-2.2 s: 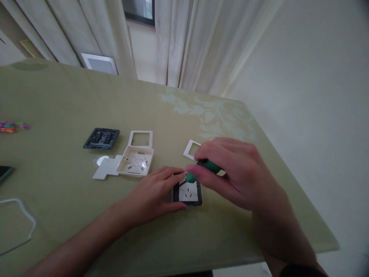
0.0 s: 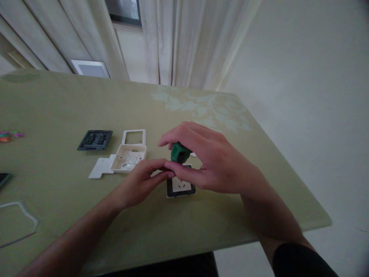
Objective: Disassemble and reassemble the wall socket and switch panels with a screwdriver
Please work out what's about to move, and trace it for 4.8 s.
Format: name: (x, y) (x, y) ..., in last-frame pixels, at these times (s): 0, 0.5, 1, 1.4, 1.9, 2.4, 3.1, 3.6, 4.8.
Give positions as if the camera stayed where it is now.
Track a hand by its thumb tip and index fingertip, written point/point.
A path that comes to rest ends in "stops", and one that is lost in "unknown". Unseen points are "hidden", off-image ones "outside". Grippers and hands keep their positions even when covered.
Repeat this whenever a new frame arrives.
green-handled screwdriver: (179, 155) (182, 162) (181, 155) (217, 142) (224, 127) (207, 148) (185, 156) (179, 159) (161, 174)
dark socket module with white face: (181, 183) (180, 185) (179, 184) (181, 183) (181, 186) (175, 179) stops
white socket back box: (180, 197) (169, 201) (185, 194) (194, 191) (198, 203) (189, 199) (190, 192) (186, 194) (184, 194)
left hand: (175, 173)/(171, 181) (176, 172)/(169, 176) (178, 174)/(171, 165) (182, 194)/(187, 169) (185, 203)/(188, 172) (179, 188)/(186, 171) (175, 194)/(179, 163) (176, 192)/(178, 167) (176, 193)/(176, 169)
right hand: (170, 163)/(160, 152) (163, 172)/(156, 151) (163, 166)/(156, 138) (208, 118)/(225, 85) (264, 84)/(251, 99) (220, 127)/(215, 135) (184, 133)/(188, 134) (178, 133)/(183, 135) (155, 160)/(151, 148)

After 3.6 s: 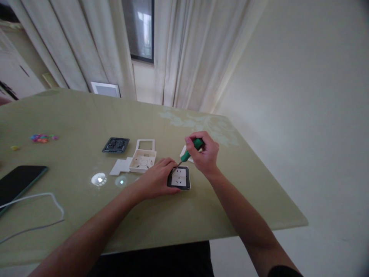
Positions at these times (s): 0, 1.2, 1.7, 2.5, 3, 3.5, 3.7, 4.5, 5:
green-handled screwdriver: (186, 155) (175, 163) (196, 144) (197, 147) (174, 169) (195, 151) (191, 153) (183, 159) (189, 153)
dark socket module with white face: (179, 178) (180, 178) (180, 176) (182, 158) (175, 153) (172, 154) (171, 155) stops
left hand: (179, 189)/(181, 169) (179, 191)/(179, 170) (181, 190)/(178, 170) (180, 169)/(183, 142) (169, 146)/(181, 143) (167, 150)/(173, 139) (169, 151)/(173, 139) (165, 152)/(171, 140) (165, 152)/(171, 141)
right hand: (187, 138)/(189, 140) (173, 153)/(169, 146) (205, 131)/(208, 128) (191, 150)/(191, 154) (176, 169)/(175, 167) (188, 153)/(188, 154) (183, 156)/(184, 155) (178, 162)/(179, 162) (181, 156)/(184, 157)

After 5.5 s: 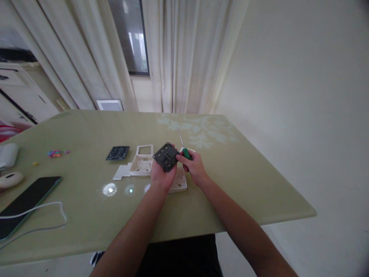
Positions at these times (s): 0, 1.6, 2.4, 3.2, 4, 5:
green-handled screwdriver: (185, 152) (203, 145) (219, 143) (220, 143) (208, 145) (211, 144)
dark socket module with white face: (167, 157) (186, 141) (207, 134) (203, 138) (196, 153) (199, 148)
white socket back box: (179, 182) (179, 182) (179, 182) (179, 182) (179, 182) (191, 172)
left hand: (163, 151)/(165, 142) (170, 150)/(169, 154) (195, 141)/(194, 141) (181, 160)/(184, 152) (178, 157)/(179, 151) (190, 180)/(191, 164)
right hand: (176, 155)/(180, 156) (195, 143)/(197, 148) (212, 137)/(213, 142) (211, 138)/(211, 143) (202, 144)/(203, 143) (204, 144)/(206, 145)

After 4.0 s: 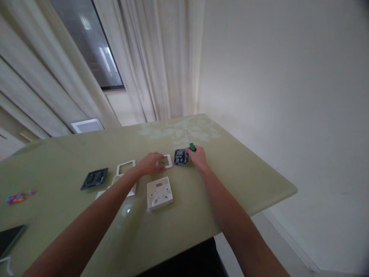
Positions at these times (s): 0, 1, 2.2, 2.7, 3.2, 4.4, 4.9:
green-handled screwdriver: (192, 146) (195, 145) (174, 151) (174, 152) (177, 150) hidden (175, 150)
dark socket module with white face: (181, 157) (183, 151) (158, 160) stops
white socket back box: (159, 194) (175, 180) (158, 178) (156, 176) (152, 176) stops
left hand: (165, 166)/(164, 159) (178, 187)/(177, 170) (167, 186)/(167, 168) (164, 186)/(167, 170) (177, 192)/(174, 195) (172, 187)/(167, 196) (172, 187)/(167, 196)
right hand: (185, 147)/(187, 145) (188, 146)/(190, 147) (164, 155)/(167, 152) (167, 153)/(170, 149) (170, 149)/(173, 146) unknown

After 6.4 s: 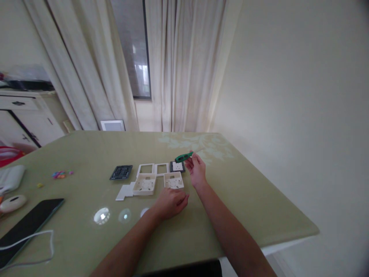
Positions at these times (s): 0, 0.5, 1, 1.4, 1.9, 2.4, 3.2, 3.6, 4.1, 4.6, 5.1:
green-handled screwdriver: (186, 156) (189, 168) (184, 174) (184, 177) (182, 181) (195, 166) (208, 174) (208, 175) (207, 174) (201, 177) (192, 183)
dark socket module with white face: (177, 167) (177, 167) (177, 167) (177, 167) (177, 167) (177, 167) (178, 167) (178, 166) (183, 202) (181, 204) (179, 204)
white socket back box: (174, 181) (174, 181) (174, 181) (174, 181) (174, 181) (172, 179) (182, 206) stops
left hand: (186, 196)/(180, 204) (187, 196)/(180, 205) (182, 184)/(180, 197) (148, 162)/(146, 166) (148, 180)/(148, 175) (165, 191)/(169, 186) (178, 173)/(180, 161) (178, 171)/(177, 161) (183, 216)/(185, 194) (180, 218)/(180, 194) (174, 218)/(176, 194)
right hand: (192, 153)/(190, 154) (177, 161)/(186, 152) (178, 157)/(175, 165) (183, 156)/(176, 164) (169, 166)/(168, 174) (189, 152)/(188, 155) (202, 162)/(202, 166) (202, 162)/(203, 166) (201, 163)/(203, 167) (192, 170)/(194, 173) (183, 193)/(184, 188)

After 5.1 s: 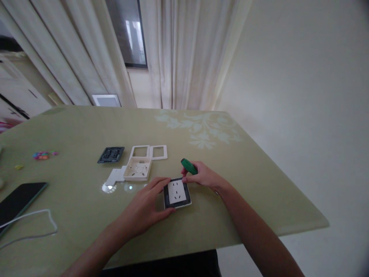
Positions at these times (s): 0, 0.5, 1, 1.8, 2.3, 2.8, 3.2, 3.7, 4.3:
green-handled screwdriver: (193, 170) (195, 167) (202, 164) (202, 163) (203, 162) (206, 162) (203, 164) stops
white socket cover frame: (159, 152) (159, 152) (159, 153) (182, 153) stops
small metal screw: hidden hidden hidden hidden (164, 153) (168, 175) (168, 186) hidden hidden
left hand: (170, 206)/(173, 181) (171, 202)/(173, 177) (158, 159)/(161, 147) (180, 160)/(181, 147) (160, 150)/(163, 152) (166, 175)/(167, 174) (166, 186)/(169, 186) (163, 189)/(171, 192) (164, 191)/(172, 196)
right hand: (181, 181)/(183, 174) (182, 173)/(184, 171) (190, 156)/(191, 160) (191, 155)/(192, 159) (193, 154)/(194, 158) (198, 150)/(195, 156) (195, 152)/(192, 158) stops

